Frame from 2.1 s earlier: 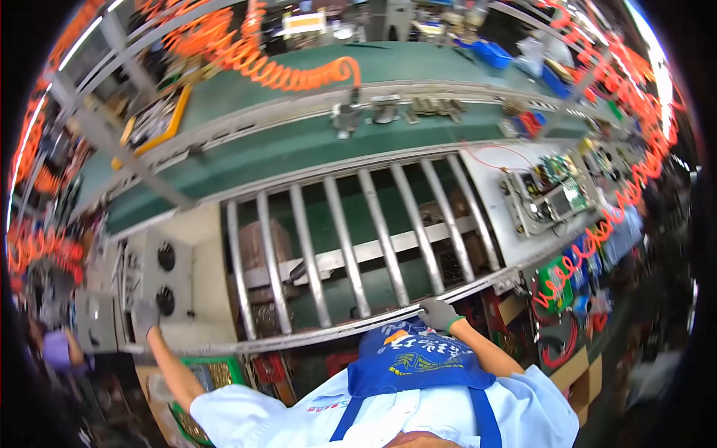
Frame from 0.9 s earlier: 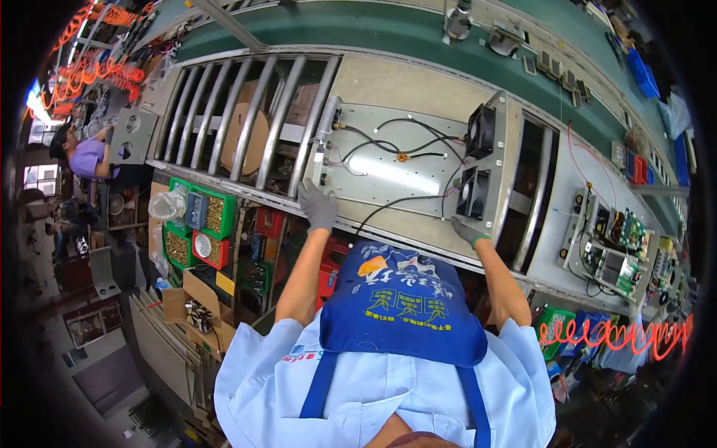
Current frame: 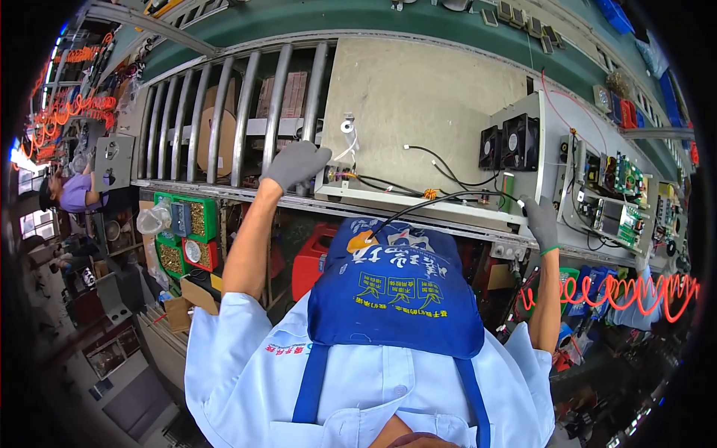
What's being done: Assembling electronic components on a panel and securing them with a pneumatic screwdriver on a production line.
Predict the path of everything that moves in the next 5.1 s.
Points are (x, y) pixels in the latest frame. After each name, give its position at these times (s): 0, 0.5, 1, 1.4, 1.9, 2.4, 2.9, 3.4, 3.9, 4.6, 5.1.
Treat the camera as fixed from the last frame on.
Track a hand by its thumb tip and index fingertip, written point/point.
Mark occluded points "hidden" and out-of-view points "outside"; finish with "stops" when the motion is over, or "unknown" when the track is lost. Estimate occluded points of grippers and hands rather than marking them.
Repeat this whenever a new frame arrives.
grey metal chassis with two fans: (431, 193) (433, 201) (403, 203) (396, 202) (378, 197) (371, 199) (360, 198) (340, 162) (361, 175) (377, 173) (403, 179)
yellow-handled hand tool: hidden hidden hidden hidden hidden hidden hidden hidden hidden (545, 306) (492, 274)
left hand: (326, 151)/(311, 168) (345, 196)/(341, 188) (301, 142)/(305, 139) (353, 128)/(352, 116) (497, 166)/(498, 181) (411, 172)/(406, 183) (412, 151)/(416, 158) (372, 132)/(373, 129) (337, 181)/(333, 163) (397, 161)/(368, 157) (423, 174)/(411, 159)
right hand: (525, 201)/(525, 206) (504, 200)/(511, 201) (490, 194)/(497, 199) (479, 191)/(487, 196) (457, 191)/(467, 179) (473, 174)/(459, 185) (455, 181)/(440, 202) (447, 182)/(427, 203) (532, 304)/(530, 310) (545, 298)/(544, 296) (482, 276)/(485, 269)

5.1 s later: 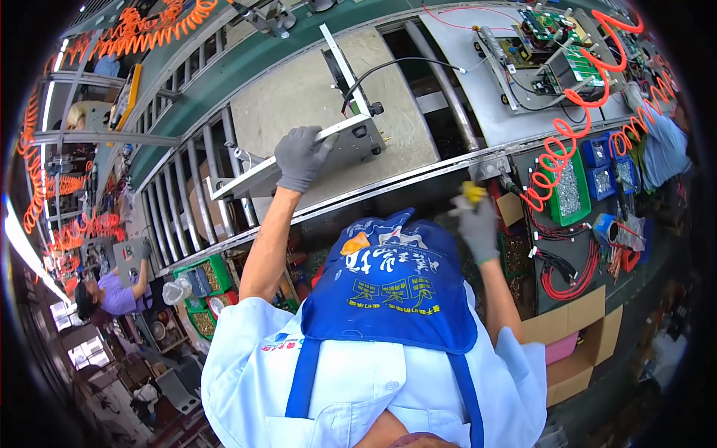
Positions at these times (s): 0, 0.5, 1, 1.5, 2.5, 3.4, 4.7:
grey metal chassis with two fans: (314, 146) (318, 150) (318, 150) (318, 150) (331, 141) (335, 143) (332, 148)
yellow-handled hand tool: (473, 194) (415, 175) (423, 169) (429, 165) (415, 163) (424, 161) (412, 193)
left hand: (334, 135)/(317, 130) (399, 146)/(401, 152) (409, 142)/(413, 145) (416, 140)/(419, 144) (375, 123)/(353, 129) (379, 123)/(358, 129) (377, 172)/(379, 160)
right hand: (461, 200)/(464, 193) (412, 191)/(419, 189) (420, 186)/(428, 182) (426, 181)/(436, 179) (407, 168)/(414, 168) (417, 168)/(424, 168) (410, 211)/(413, 207)

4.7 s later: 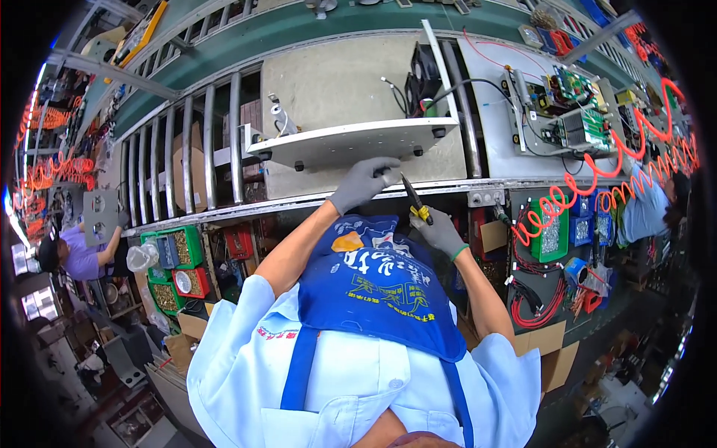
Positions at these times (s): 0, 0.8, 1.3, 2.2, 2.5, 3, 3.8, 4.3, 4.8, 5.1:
grey metal chassis with two fans: (356, 139) (356, 139) (356, 139) (375, 133) (358, 132) (356, 132) (335, 120) (337, 119) (363, 126) (357, 138)
yellow-handled hand tool: (417, 204) (420, 204) (441, 228) (543, 248) (545, 244) hidden hidden hidden hidden hidden
large pale yellow insulation sheet: hidden hidden hidden hidden hidden hidden hidden hidden (491, 241) (419, 240)
left hand: (396, 177)/(398, 166) (259, 244)/(263, 246) (298, 231)/(303, 237) (338, 143)/(337, 117) (336, 136)/(326, 123) (312, 136)/(307, 123) (286, 135)/(273, 120) (291, 135)/(273, 122) (312, 140)/(301, 119) (342, 170)/(336, 131)
right hand: (412, 221)/(414, 217) (427, 218)/(432, 212) (437, 242)/(445, 244) (538, 239)/(541, 244) (538, 242)/(547, 250) (500, 251)/(504, 248) (471, 239)/(481, 240) (473, 242)/(481, 247) (493, 256)/(498, 252) (450, 252)/(444, 250)

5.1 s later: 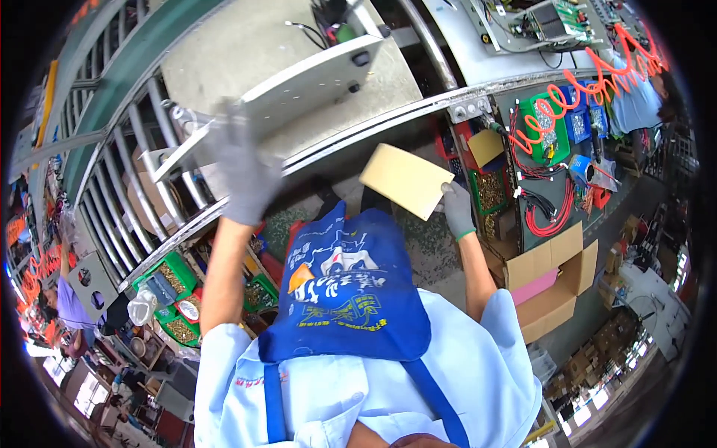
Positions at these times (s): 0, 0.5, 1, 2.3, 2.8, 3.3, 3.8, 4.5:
grey metal chassis with two fans: (286, 99) (219, 116) (237, 118) (229, 137) (232, 136) (215, 153) (222, 152) (235, 135)
large pale yellow insulation sheet: (407, 180) (245, 149) hidden hidden hidden hidden hidden hidden
small yellow insulation sheet: hidden hidden hidden (230, 333) (236, 330) (222, 248) (215, 194) (221, 208)
left hand: (284, 146)/(254, 104) (193, 201)/(191, 182) (270, 100)/(277, 97) (241, 315)/(249, 325) (248, 319)/(252, 327) (239, 242)/(236, 236) (232, 183)/(212, 180) (221, 310)/(218, 312)
right hand: (446, 185)/(438, 184) (374, 122)/(357, 128) (367, 46)/(357, 42) (294, 82)/(293, 54) (298, 78)/(295, 51) (283, 100)/(280, 71) (286, 99)/(277, 71) (293, 81)/(289, 52)

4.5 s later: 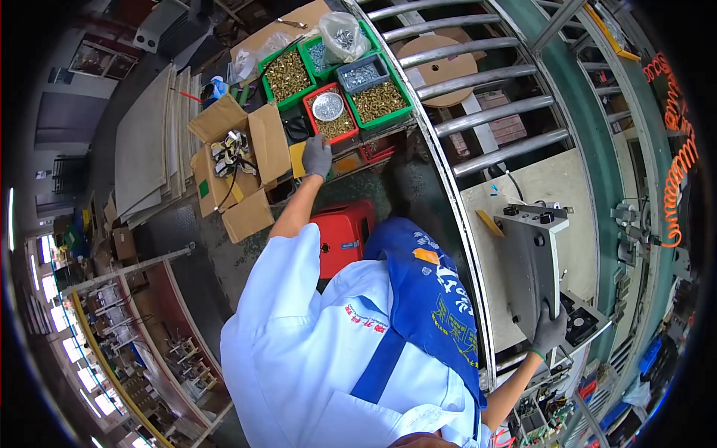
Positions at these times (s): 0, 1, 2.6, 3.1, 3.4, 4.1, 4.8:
grey metal chassis with two fans: (538, 274) (538, 274) hidden hidden hidden (553, 291) (553, 291)
clear plastic bag of screws: (343, 36) (343, 36) (344, 48) (352, 54) (350, 49) (345, 44) (347, 38)
handful of silver screws: hidden hidden hidden hidden hidden (359, 45) (466, 220)
left hand: (328, 144)/(324, 137) (351, 91)/(352, 86) (373, 90)/(372, 90) (374, 93)/(372, 95) (373, 91)/(374, 90) (369, 89)/(373, 86) (352, 83)/(352, 82)
right hand: (546, 305)/(560, 303) (547, 309)/(559, 309) (355, 54)/(354, 48) (346, 64)/(350, 63) (348, 57)/(352, 57) (358, 45)/(354, 44) (457, 218)/(454, 215)

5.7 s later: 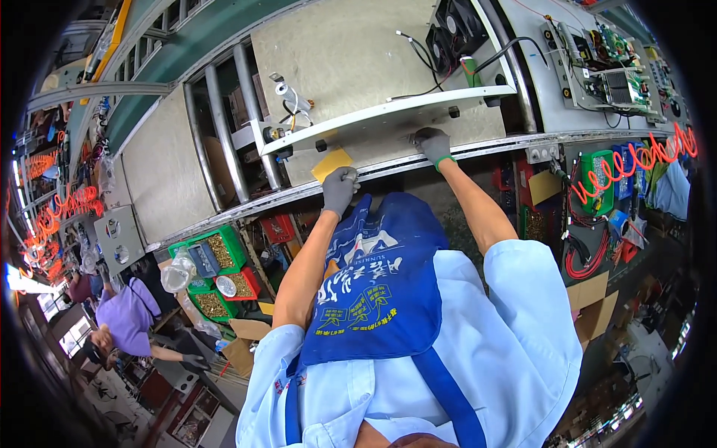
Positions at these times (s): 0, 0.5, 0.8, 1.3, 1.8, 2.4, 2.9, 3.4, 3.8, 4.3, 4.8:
handful of silver screws: (417, 139) (408, 140) (408, 140) (390, 142) (401, 141) (416, 139) stops
left hand: (351, 172)/(355, 173) (374, 155)/(377, 154) (376, 149)/(377, 146) (363, 166)/(366, 165) (353, 182)/(358, 180) (251, 236)/(256, 232) (222, 265)/(223, 261) (261, 278)/(249, 269) (257, 278)/(255, 275) (248, 279)/(245, 276) (357, 171)/(356, 168)
right hand: (414, 138)/(414, 136) (430, 137)/(433, 132) (427, 142)/(429, 137) (389, 147)/(390, 139) (365, 173)/(363, 170) (301, 224)/(297, 218) (326, 209)/(325, 202) (333, 222)/(334, 216) (358, 214)/(361, 209) (373, 164)/(376, 157) (453, 169)/(456, 163)

